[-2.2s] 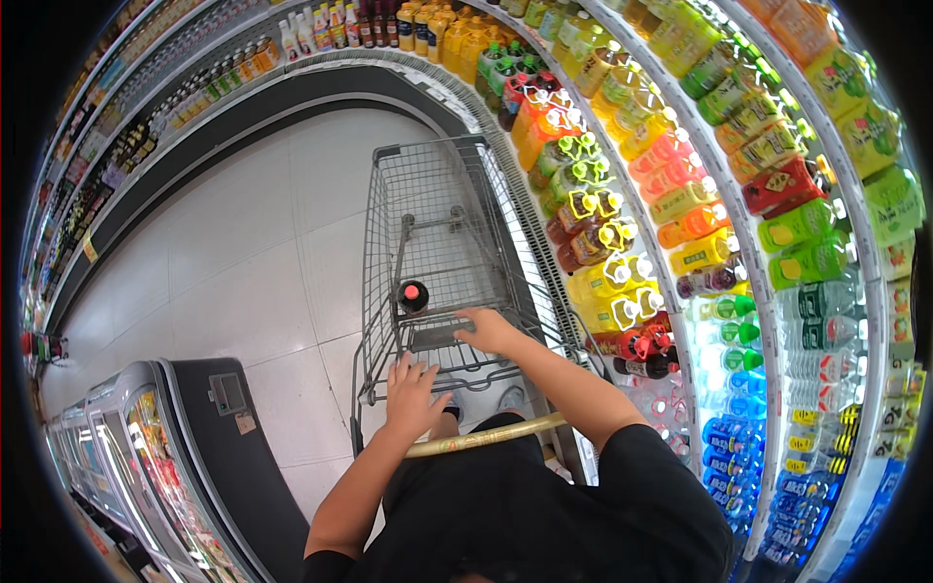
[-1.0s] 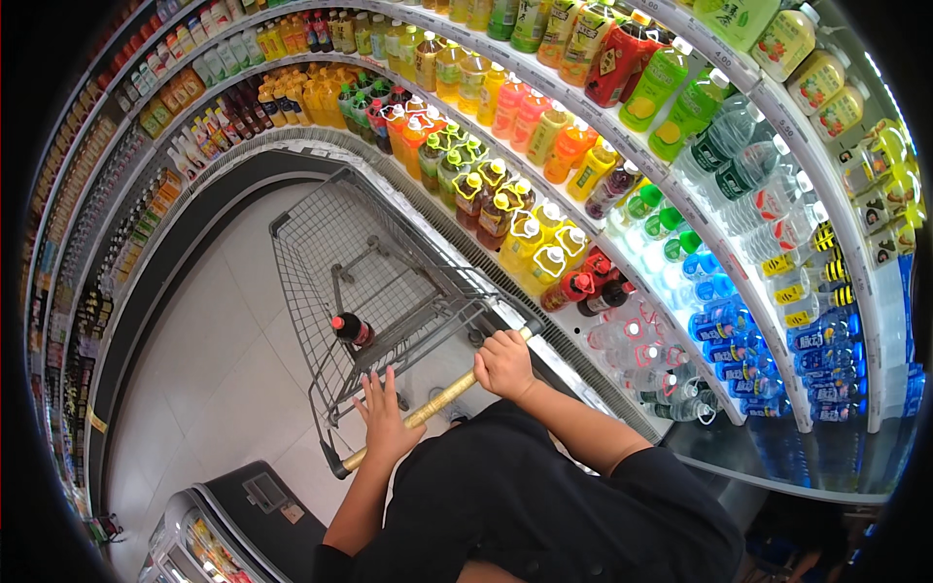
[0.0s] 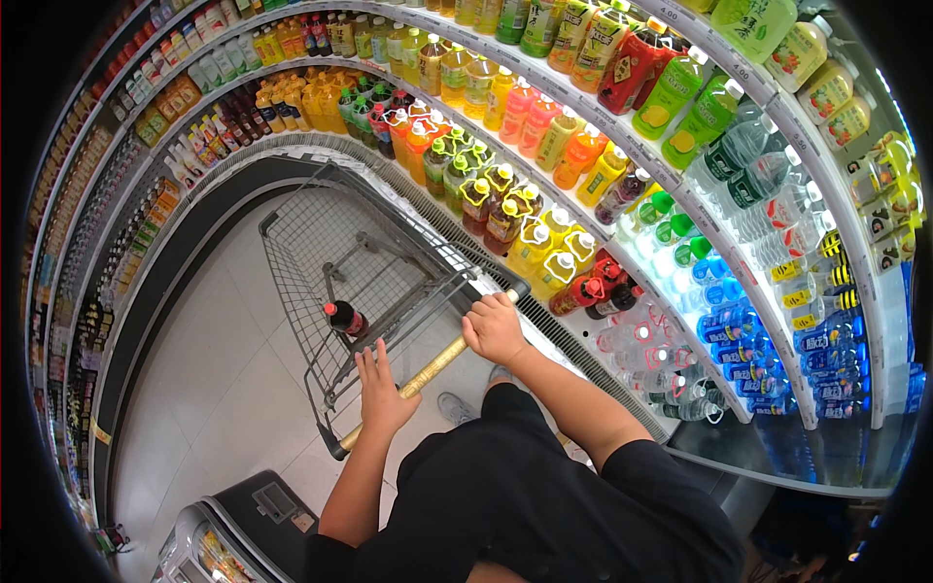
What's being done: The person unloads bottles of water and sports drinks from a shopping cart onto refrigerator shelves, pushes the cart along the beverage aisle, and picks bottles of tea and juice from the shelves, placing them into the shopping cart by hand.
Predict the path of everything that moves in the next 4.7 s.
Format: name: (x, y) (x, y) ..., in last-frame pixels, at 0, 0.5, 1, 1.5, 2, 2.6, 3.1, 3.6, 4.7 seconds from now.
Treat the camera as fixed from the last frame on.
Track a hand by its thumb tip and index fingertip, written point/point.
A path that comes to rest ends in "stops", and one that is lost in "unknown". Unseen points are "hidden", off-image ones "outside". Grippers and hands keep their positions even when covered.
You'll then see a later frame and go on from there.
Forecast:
metal shopping cart with gold handle: (376, 289) (378, 271) (381, 256) (381, 253) (363, 247) stops
large yellow-label pear drink bottle: (553, 274) (553, 274) (553, 274) (552, 273) (593, 212) (521, 179) (504, 192) (495, 203) (509, 198)
left hand: (415, 394)/(377, 341) (408, 386)/(370, 335) (409, 384)/(370, 335) (408, 373)/(362, 330) (543, 280)/(526, 201) (520, 170)/(520, 156) (509, 207)/(473, 165) (501, 219)/(465, 174) (505, 222)/(446, 181)
right hand: (465, 322)/(475, 328) (494, 292)/(498, 283) (552, 290)/(559, 282) (561, 264)/(571, 273) (619, 177)/(652, 195) (587, 182)/(581, 136) (529, 211)/(534, 166) (516, 226)/(522, 175) (524, 221)/(545, 165)

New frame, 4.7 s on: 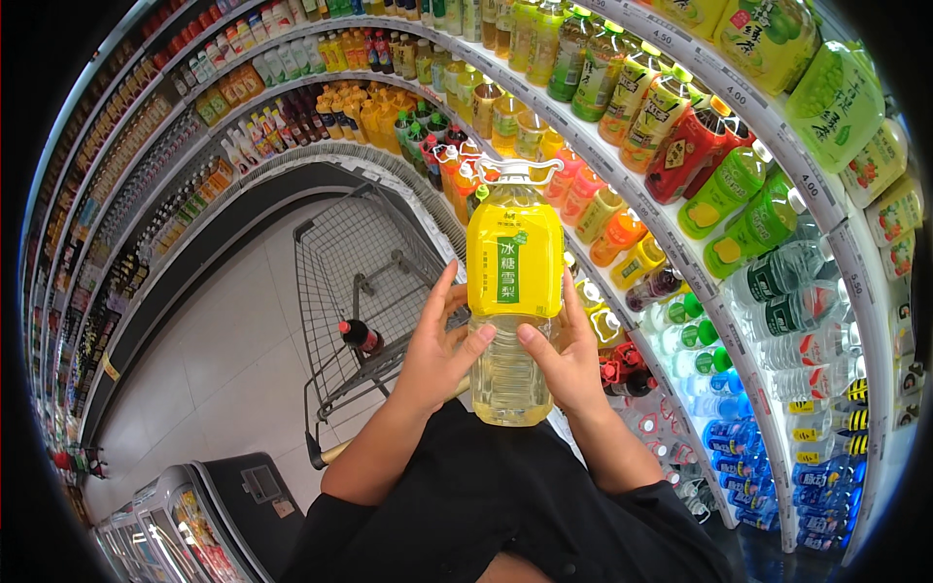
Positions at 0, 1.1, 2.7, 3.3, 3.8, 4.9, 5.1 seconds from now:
large yellow-label pear drink bottle: (513, 296) (476, 303) (469, 317) (475, 312) (475, 313) (483, 313) (484, 314)
left hand: (496, 331)/(452, 266) (475, 335)/(466, 281) (454, 352)/(463, 305) (454, 352)/(466, 299) (454, 350)/(469, 304) stops
right hand: (518, 331)/(560, 265) (499, 374)/(502, 295) (486, 374)/(515, 299) (500, 368)/(516, 291) (497, 360)/(507, 291) (504, 349)/(517, 289) (504, 351)/(518, 289)

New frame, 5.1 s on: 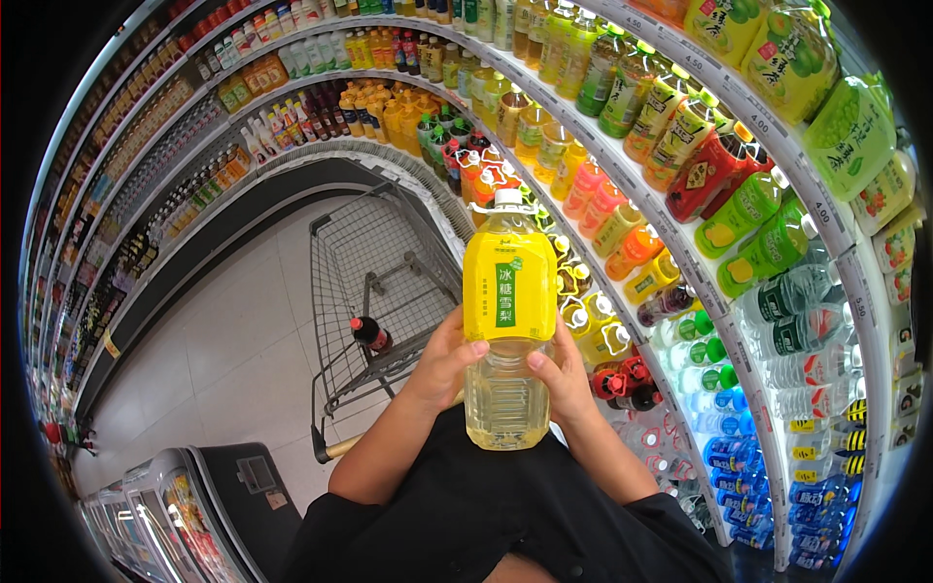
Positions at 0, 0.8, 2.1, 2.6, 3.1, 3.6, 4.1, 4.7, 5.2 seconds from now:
large yellow-label pear drink bottle: (509, 318) (487, 320) (408, 325) (392, 333) (379, 337) (362, 334) (337, 333) (286, 363) (283, 345)
left hand: (484, 346)/(493, 302) (463, 345)/(443, 290) (395, 365)/(406, 306) (378, 369)/(390, 313) (367, 370)/(379, 318) (374, 364)/(350, 312) (350, 365)/(330, 316) (322, 389)/(297, 327) (210, 540)/(207, 463)
right hand: (527, 354)/(542, 296) (497, 360)/(530, 294) (412, 387)/(447, 301) (393, 389)/(432, 306) (377, 389)/(418, 307) (368, 395)/(414, 312) (345, 413)/(375, 334) (275, 332)/(247, 293) (269, 254)/(300, 283)

